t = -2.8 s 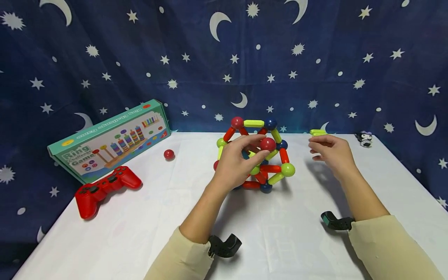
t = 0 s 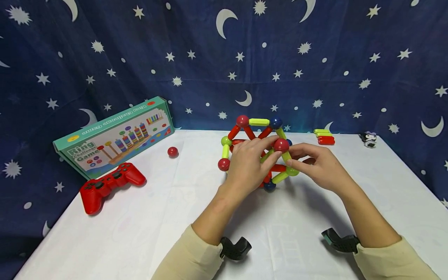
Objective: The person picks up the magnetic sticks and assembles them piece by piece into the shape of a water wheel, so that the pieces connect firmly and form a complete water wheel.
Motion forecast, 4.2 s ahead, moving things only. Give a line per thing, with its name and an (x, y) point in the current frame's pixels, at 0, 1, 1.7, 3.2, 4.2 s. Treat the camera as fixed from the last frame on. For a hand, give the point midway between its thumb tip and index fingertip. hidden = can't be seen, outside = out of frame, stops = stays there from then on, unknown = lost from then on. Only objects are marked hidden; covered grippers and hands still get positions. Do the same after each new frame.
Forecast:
red magnetic ball: (173, 152) (173, 152) hidden (179, 155) (235, 139)
red magnetic stick: (327, 143) (323, 142) (317, 152) (234, 150) (231, 157)
left hand: (283, 146) (229, 127) (179, 137) (180, 154) (239, 139)
right hand: (289, 156) (330, 146) (324, 154) (233, 154) (253, 160)

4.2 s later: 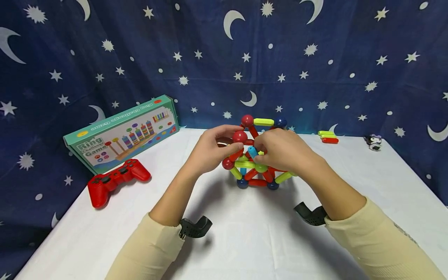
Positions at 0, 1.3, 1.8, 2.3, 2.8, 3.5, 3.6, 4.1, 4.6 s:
red magnetic ball: (240, 138) (247, 144) stops
red magnetic stick: (330, 141) hidden (327, 141) (329, 148) (309, 142) (259, 119) (253, 121) (248, 133) (247, 132)
left hand: (243, 138) (245, 153) (245, 154) (246, 154) (248, 152) stops
right hand: (257, 159) (325, 139) (334, 144) (337, 153) (308, 138) (257, 115) (253, 117) (245, 128) (264, 113)

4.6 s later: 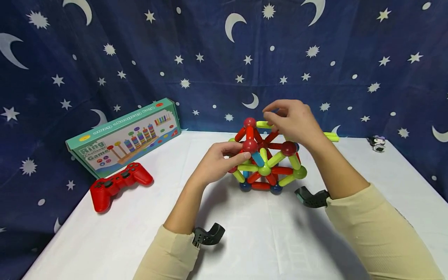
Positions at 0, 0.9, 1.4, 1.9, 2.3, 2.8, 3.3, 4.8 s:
lime green magnetic stick: (330, 135) (325, 135) (324, 142) (323, 150) (323, 161) (319, 157) (304, 138) (285, 137)
lime green magnetic stick: (333, 139) (326, 139) (324, 146) (322, 154) (322, 166) stops
right hand: (267, 115) (335, 139) unknown

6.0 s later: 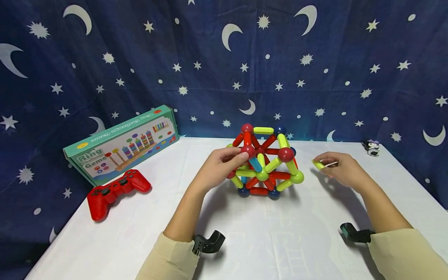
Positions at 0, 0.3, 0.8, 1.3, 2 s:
lime green magnetic stick: (320, 166) (312, 156) (288, 141) (269, 147) hidden
right hand: (319, 166) (311, 154) (288, 139) (268, 150) unknown

